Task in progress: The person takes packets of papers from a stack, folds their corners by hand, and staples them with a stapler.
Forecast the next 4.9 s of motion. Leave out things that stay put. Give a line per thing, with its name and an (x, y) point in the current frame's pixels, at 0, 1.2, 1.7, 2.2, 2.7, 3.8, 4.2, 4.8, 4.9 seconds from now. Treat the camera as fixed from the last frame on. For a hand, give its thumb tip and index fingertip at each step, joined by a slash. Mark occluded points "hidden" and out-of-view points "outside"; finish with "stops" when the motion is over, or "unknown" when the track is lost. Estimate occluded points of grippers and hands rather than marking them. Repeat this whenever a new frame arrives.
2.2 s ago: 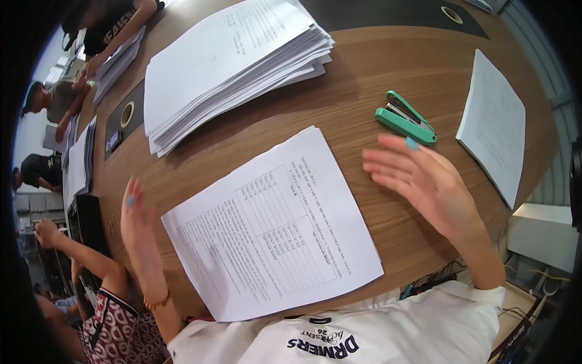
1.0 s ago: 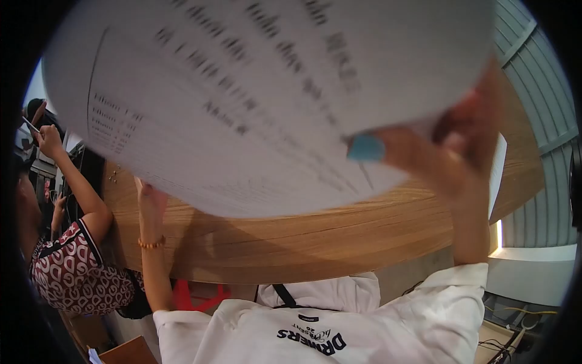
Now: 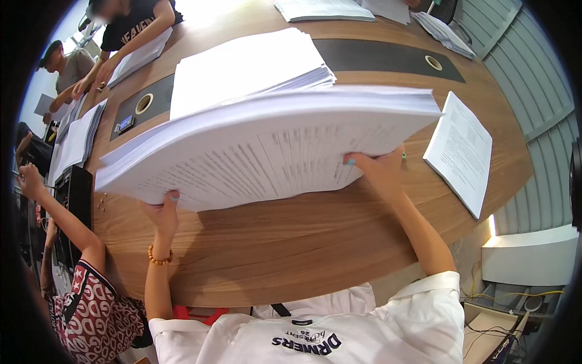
stack of printed sheets: (268, 150) (273, 133) (275, 204) (287, 203) (284, 201) (277, 202) (284, 199) stops
left hand: (168, 186)/(154, 176) (167, 189)/(160, 169) (191, 227)/(195, 217) (229, 170)/(221, 152) (307, 146)/(309, 126) (135, 165)/(159, 150) (292, 160)/(300, 125) (303, 167)/(310, 123) (306, 168)/(311, 123)
right hand: (339, 158)/(345, 138) (361, 132)/(357, 111) (329, 173)/(338, 180) (367, 135)/(361, 142) (356, 144)/(351, 123) (374, 131)/(359, 115) (343, 168)/(348, 133) (328, 166)/(329, 131) (328, 166)/(327, 133)

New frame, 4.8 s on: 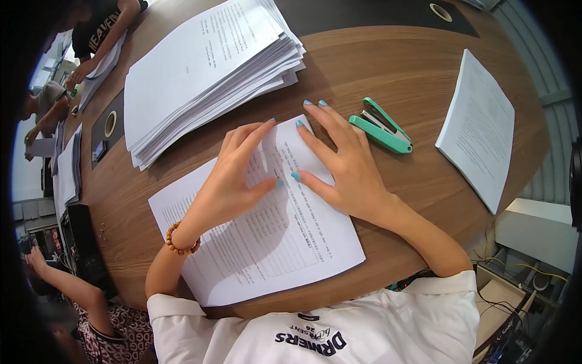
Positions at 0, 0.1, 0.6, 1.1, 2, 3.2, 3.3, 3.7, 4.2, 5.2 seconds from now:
stack of printed sheets: (259, 218) (259, 218) (259, 218) (259, 218) (259, 210) (258, 232) (262, 230) (262, 229) (264, 221) (250, 225)
left hand: (272, 182)/(272, 122) (276, 184)/(274, 123) (278, 174)/(278, 147) (268, 158)/(272, 126) (114, 233)/(138, 200) (277, 135)/(282, 119) (282, 129)/(289, 119) (286, 124)/(288, 117) (289, 139)/(289, 115) (123, 206)/(142, 201)
right hand: (305, 175)/(301, 130) (305, 176)/(298, 133) (305, 176)/(311, 116) (307, 170)/(301, 132) (374, 122)/(343, 104) (342, 264)/(315, 255) (340, 259)/(315, 256) (341, 258)/(321, 252) (344, 142)/(343, 112) (346, 111)/(340, 110)

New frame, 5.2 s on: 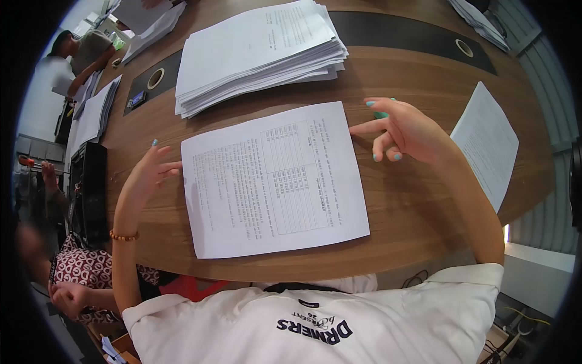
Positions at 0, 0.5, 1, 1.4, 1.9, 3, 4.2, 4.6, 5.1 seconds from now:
left hand: (156, 142)/(172, 148) (164, 144)/(167, 146) (163, 135)/(170, 134) (166, 135)/(170, 133) (171, 133)/(170, 119) (316, 134)/(321, 126) (312, 138)/(310, 123) stops
right hand: (373, 98)/(367, 105) (378, 109)/(376, 102) (364, 95)/(362, 93) (364, 99)/(364, 88) (363, 97)/(363, 85) (353, 124)/(357, 98) (337, 145)/(336, 104) (340, 142)/(342, 106) (338, 145)/(340, 119)

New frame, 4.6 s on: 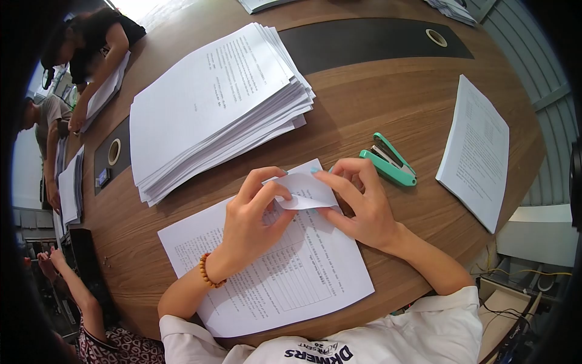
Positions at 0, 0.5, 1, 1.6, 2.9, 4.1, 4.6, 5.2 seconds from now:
thin packet of printed pages: (273, 255) (267, 257) (257, 264) (255, 265) (268, 262) (271, 258) stops
left hand: (291, 208)/(285, 199) (294, 205)/(284, 196) (299, 206)/(285, 194) (299, 206)/(286, 184) (291, 209)/(286, 195) (286, 210)/(286, 201) stops
right hand: (324, 208)/(319, 173) (323, 213)/(319, 192) (332, 201)/(329, 183) (332, 201)/(335, 191) (321, 217)/(311, 196) (325, 208)/(323, 175) (321, 205)/(323, 171) (322, 205)/(318, 171)

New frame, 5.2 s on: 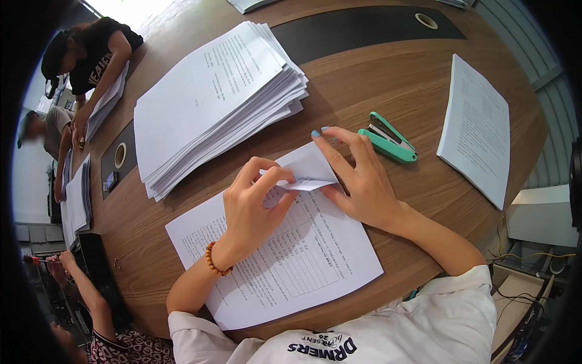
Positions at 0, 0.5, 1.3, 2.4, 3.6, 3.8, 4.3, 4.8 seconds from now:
thin packet of printed pages: (277, 241) (277, 239) (278, 239) (273, 247) (279, 248) (278, 247) (269, 248) (264, 251)
green stapler: (389, 140) (389, 140) (389, 140) (389, 140) (389, 140) (389, 140) (371, 131) (337, 145)
left hand: (291, 192)/(288, 181) (294, 187)/(290, 176) (295, 187)/(286, 173) (292, 190)/(298, 147) (289, 162)/(297, 146) stops
right hand: (323, 185)/(316, 151) (324, 185)/(317, 159) (322, 183)/(322, 151) (327, 178)/(322, 155) (317, 158)/(319, 149) (349, 142)/(367, 114) (365, 150)/(366, 125) (328, 169)/(342, 144)

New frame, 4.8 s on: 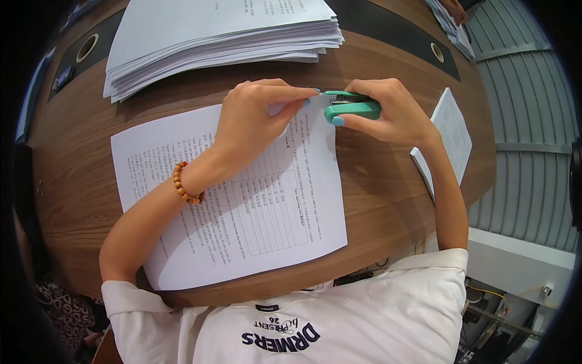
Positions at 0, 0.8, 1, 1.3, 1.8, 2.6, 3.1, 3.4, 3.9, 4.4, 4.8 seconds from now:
thin packet of printed pages: (235, 193) (237, 192) (237, 193) (247, 209) hidden outside (233, 13) stops
green stapler: (352, 106) (354, 108) (390, 104) (403, 116) (401, 118) (392, 117) (388, 121) (395, 123) stops
left hand: (295, 103)/(314, 91) (296, 103)/(313, 92) (295, 106)/(310, 91) (242, 161)/(263, 142) unknown
right hand: (337, 123)/(351, 108) (339, 124)/(350, 105) (388, 109)/(378, 100) (411, 111)/(389, 105) (408, 112)/(388, 107) (379, 118)/(389, 104) (376, 120)/(392, 97) (340, 128)/(332, 112) (341, 123)/(330, 108) (315, 141)/(323, 111) (315, 143)/(328, 106)

